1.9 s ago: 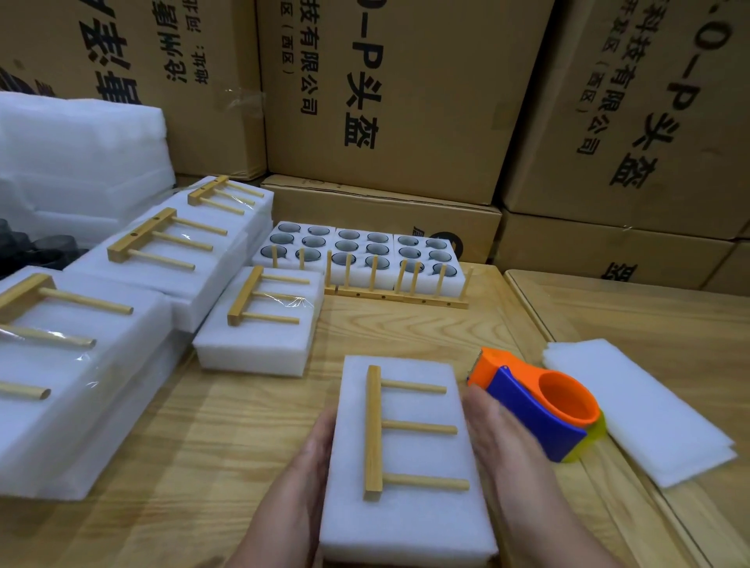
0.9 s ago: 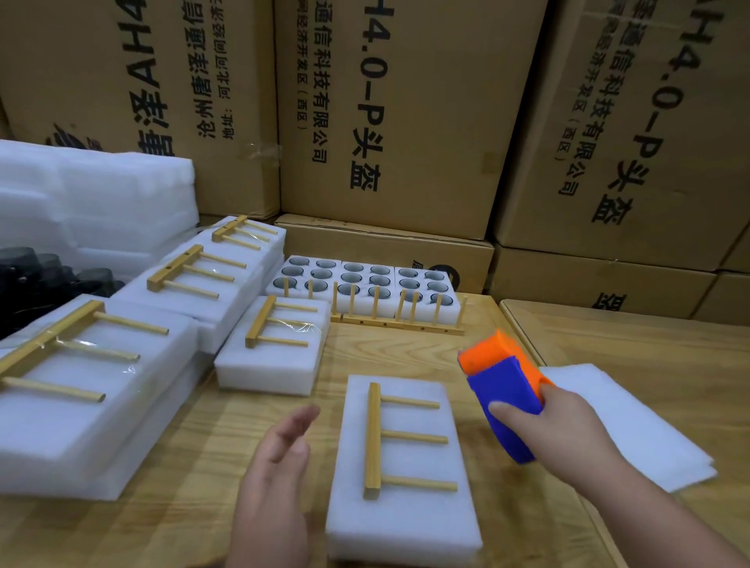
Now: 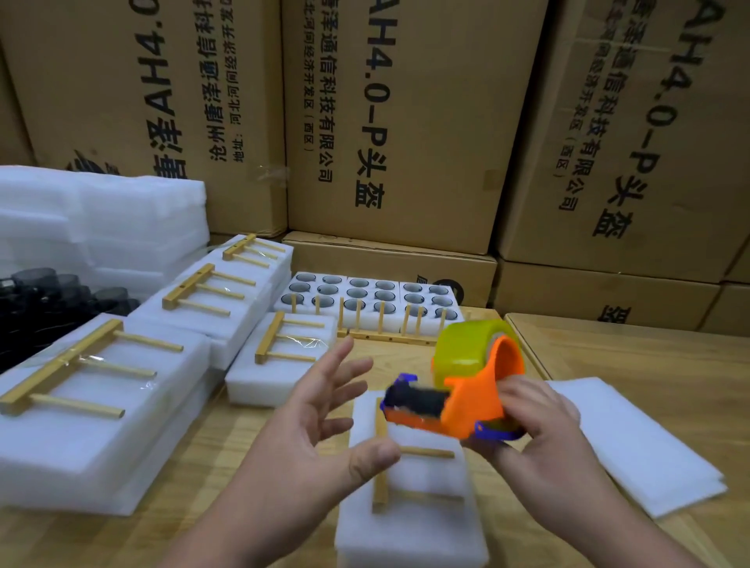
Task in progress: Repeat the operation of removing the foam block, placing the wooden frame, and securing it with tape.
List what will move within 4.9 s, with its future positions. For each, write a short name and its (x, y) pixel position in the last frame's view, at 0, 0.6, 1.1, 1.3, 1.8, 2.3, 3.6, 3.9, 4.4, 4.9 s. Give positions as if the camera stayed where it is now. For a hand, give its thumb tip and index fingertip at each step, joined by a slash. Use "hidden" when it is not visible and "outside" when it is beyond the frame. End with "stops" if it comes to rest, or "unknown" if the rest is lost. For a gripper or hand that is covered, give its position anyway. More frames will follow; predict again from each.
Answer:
orange and blue tape dispenser: (466, 384) (469, 400) (463, 406) (461, 406) (459, 388) (495, 360) (480, 356) (484, 362) (503, 383) (512, 424)
left hand: (400, 470)/(358, 337) (416, 433)/(428, 403) (416, 429)/(421, 427) (419, 424)/(417, 427) (410, 401)/(407, 417) (327, 344)/(322, 352) (322, 454)/(331, 468) (333, 461)/(344, 480) (338, 446)/(326, 451) (456, 485)/(415, 395)
right hand: (454, 446)/(459, 418) (466, 448)/(462, 409) (468, 453)/(457, 416) (467, 455)/(457, 421) (467, 434)/(460, 418) (505, 402)/(514, 390) (420, 328)/(467, 329) (424, 335)/(470, 338) (449, 354)/(485, 359) (469, 391)/(510, 403)

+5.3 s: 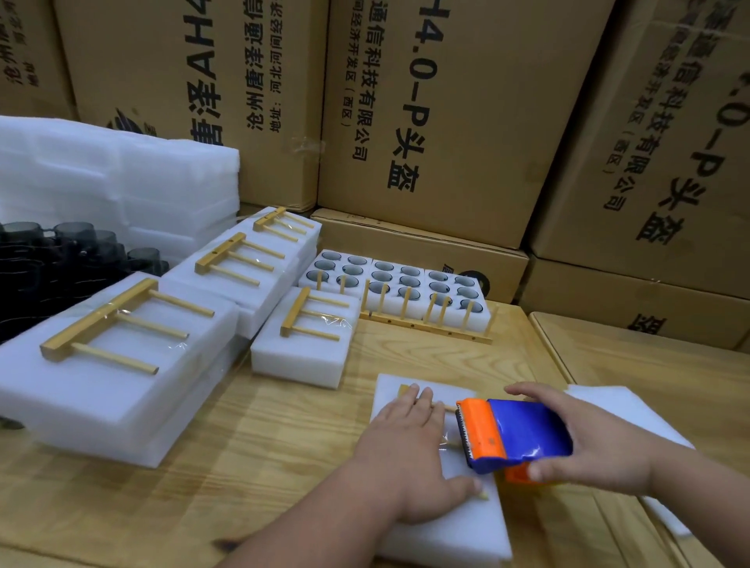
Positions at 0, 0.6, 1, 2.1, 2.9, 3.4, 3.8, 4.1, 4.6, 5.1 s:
orange and blue tape dispenser: (516, 436) (535, 448) (573, 461) (579, 496) (580, 440) (553, 423) (550, 431) stops
left hand: (477, 476)/(442, 391) (464, 463)/(443, 397) (483, 461)/(453, 397) (527, 503)/(480, 406) (523, 495)/(481, 407) (530, 518)/(483, 402) (530, 518)/(488, 403) (529, 518)/(487, 403) (512, 520)/(501, 414) (523, 534)/(505, 417)
right hand: (525, 477)/(503, 394) (562, 472)/(527, 395) (605, 493)/(570, 408) (580, 496)/(525, 441) (560, 429)/(567, 388) (524, 457)/(512, 438) (480, 430)/(460, 456) (478, 428)/(464, 449) (484, 437)/(469, 450) (482, 437)/(472, 450)

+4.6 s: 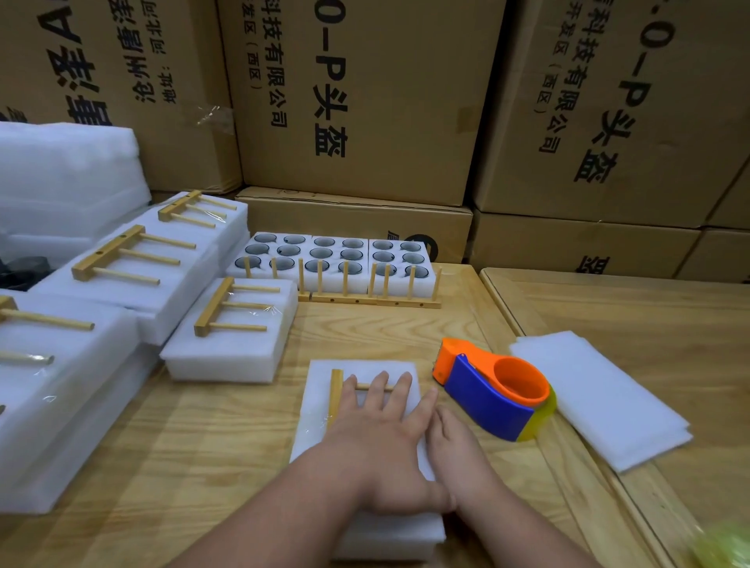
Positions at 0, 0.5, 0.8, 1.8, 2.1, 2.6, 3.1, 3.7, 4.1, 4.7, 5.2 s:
white foam block with cover: (366, 454) (365, 455) (371, 455) (263, 484) (204, 469) (175, 442) (148, 441) stops
wooden three-peg frame: (340, 398) (340, 398) (340, 398) (225, 429) (164, 416) (126, 414) (132, 423) stops
left hand: (450, 494)/(438, 383) (460, 507)/(440, 386) (465, 516)/(442, 386) (323, 538)/(329, 477) (253, 510)/(267, 454) (235, 456)/(248, 424) (371, 467)/(372, 411) (360, 387)/(346, 354) (364, 381)/(347, 345) stops
right hand: (426, 408)/(412, 423) (423, 409)/(416, 423) (408, 403)/(409, 408) (415, 413)/(420, 433) (415, 414)/(420, 433) (412, 413)/(417, 431) (391, 415)/(406, 428) (371, 366)/(382, 374) (385, 323)/(409, 294) (379, 284)/(395, 266) (377, 300)/(392, 288)

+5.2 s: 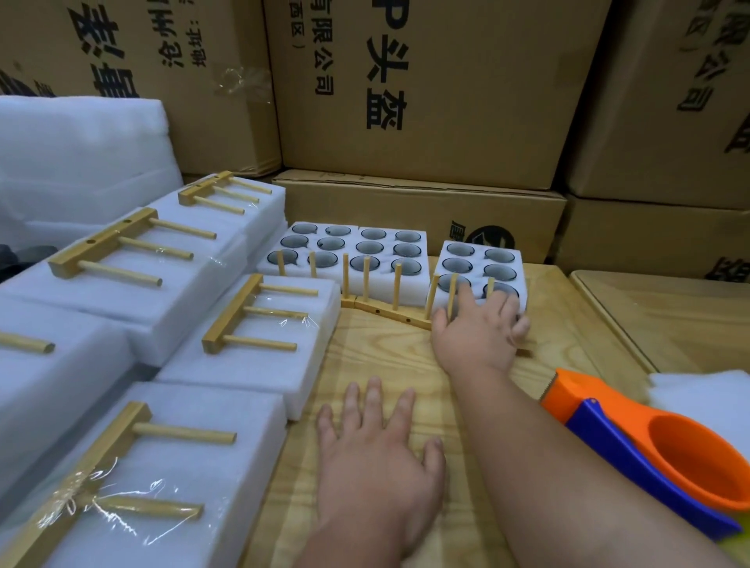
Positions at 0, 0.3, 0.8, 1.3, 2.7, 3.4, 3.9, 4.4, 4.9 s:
orange and blue tape dispenser: (650, 451) (650, 451) (650, 451) (650, 451) (650, 451) (650, 451) (650, 451) (682, 532) hidden
foam tray with six glass cups: (479, 274) (477, 295) (472, 326) (462, 369) (460, 396) (465, 515) outside outside outside
wooden three-peg frame: (484, 322) (480, 351) (479, 379) (476, 440) (315, 407) (345, 495) (340, 522) stops
left hand: (434, 434)/(407, 371) (435, 434)/(408, 373) (406, 423)/(384, 360) (438, 433)/(426, 376) (290, 428)/(305, 442) (339, 516)/(337, 451) outside outside/(406, 561) outside
right hand: (444, 310)/(462, 295) (437, 333)/(458, 310) (427, 370)/(452, 336) (424, 441)/(435, 390) (402, 496)/(422, 439) outside outside (635, 498)/(647, 428) (731, 387)/(742, 423)

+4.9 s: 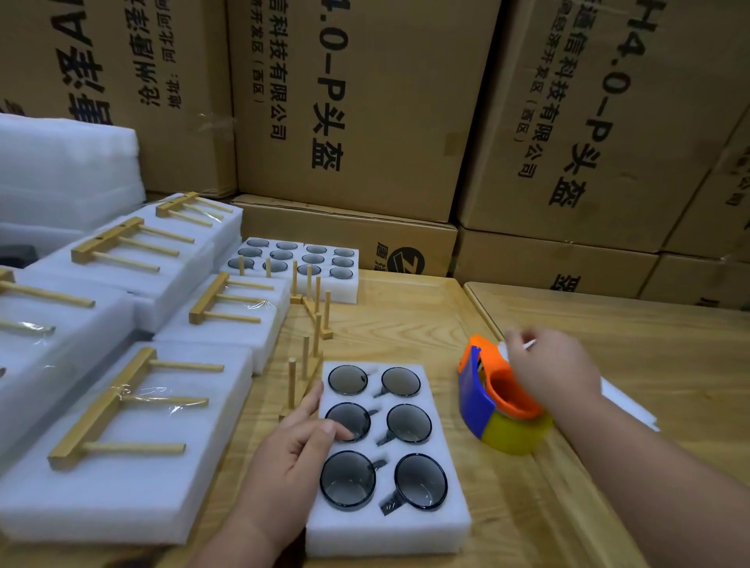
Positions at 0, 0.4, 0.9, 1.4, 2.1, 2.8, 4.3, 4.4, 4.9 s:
thin white foam sheet: (609, 396) (569, 378) (555, 346) (493, 256) (389, 443) (387, 432) (398, 438) stops
left hand: (330, 429)/(356, 438) (330, 427)/(355, 437) (327, 427)/(354, 438) (326, 426)/(351, 433) (320, 418)/(327, 383) (291, 405)/(301, 376) (294, 409)/(299, 399) (291, 407)/(276, 390) (301, 397)/(313, 391)
right hand: (512, 327)/(520, 348) (539, 409)/(567, 394) (584, 377)/(582, 368) (543, 281)/(533, 280) (441, 428)/(456, 441) (446, 412)/(441, 412) (467, 408)/(447, 406) (463, 411)/(445, 410) (459, 413)/(445, 415)

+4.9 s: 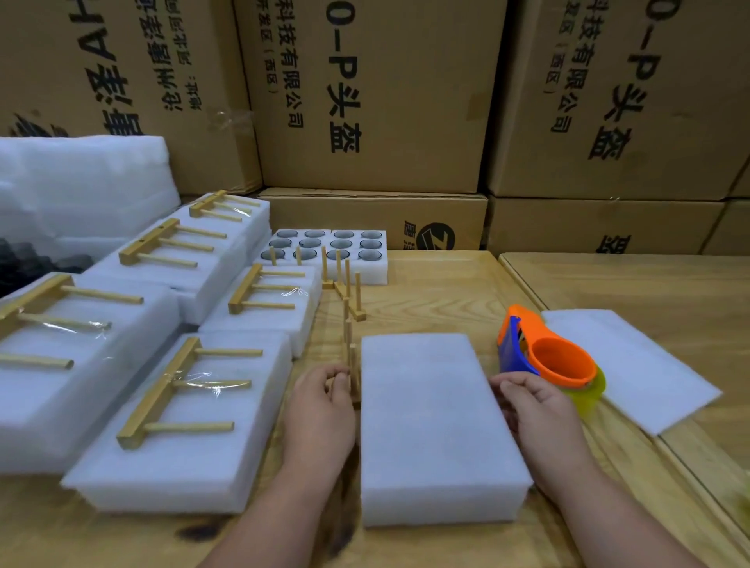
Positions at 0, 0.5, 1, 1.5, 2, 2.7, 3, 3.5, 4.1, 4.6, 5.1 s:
orange and blue tape dispenser: (548, 357) (548, 357) (548, 357) (548, 357) (548, 357) (548, 357) (548, 357) (537, 363) (541, 349) (537, 278) (505, 315)
foam tray with six glass cups: (439, 507) (439, 507) (439, 507) (439, 507) (446, 498) (457, 501) stops
wooden three-peg frame: (350, 357) (352, 357) (421, 335) (433, 388) (436, 381) (438, 384) (438, 385) (445, 384) stops
thin white foam sheet: (436, 410) (436, 410) (436, 410) (436, 410) (445, 409) (455, 410) (455, 410) (459, 414) stops
left hand: (339, 376)/(350, 369) (346, 365)/(352, 355) (433, 351)/(439, 333) (419, 363)/(420, 338) (386, 378)/(404, 355) (385, 411)/(382, 365) (382, 411)/(392, 363) (379, 411)/(397, 370) (362, 390)/(372, 370) (536, 348)/(446, 265) (501, 382)/(486, 308)
right hand: (501, 385)/(486, 387) (503, 386)/(485, 389) (502, 385)/(487, 389) (500, 386)/(485, 386) (505, 376)/(491, 374) (493, 384)/(484, 373) (495, 387)/(487, 378) (548, 321)/(547, 335) (534, 346)/(558, 365) (601, 256)/(537, 252) (555, 279)/(479, 292)

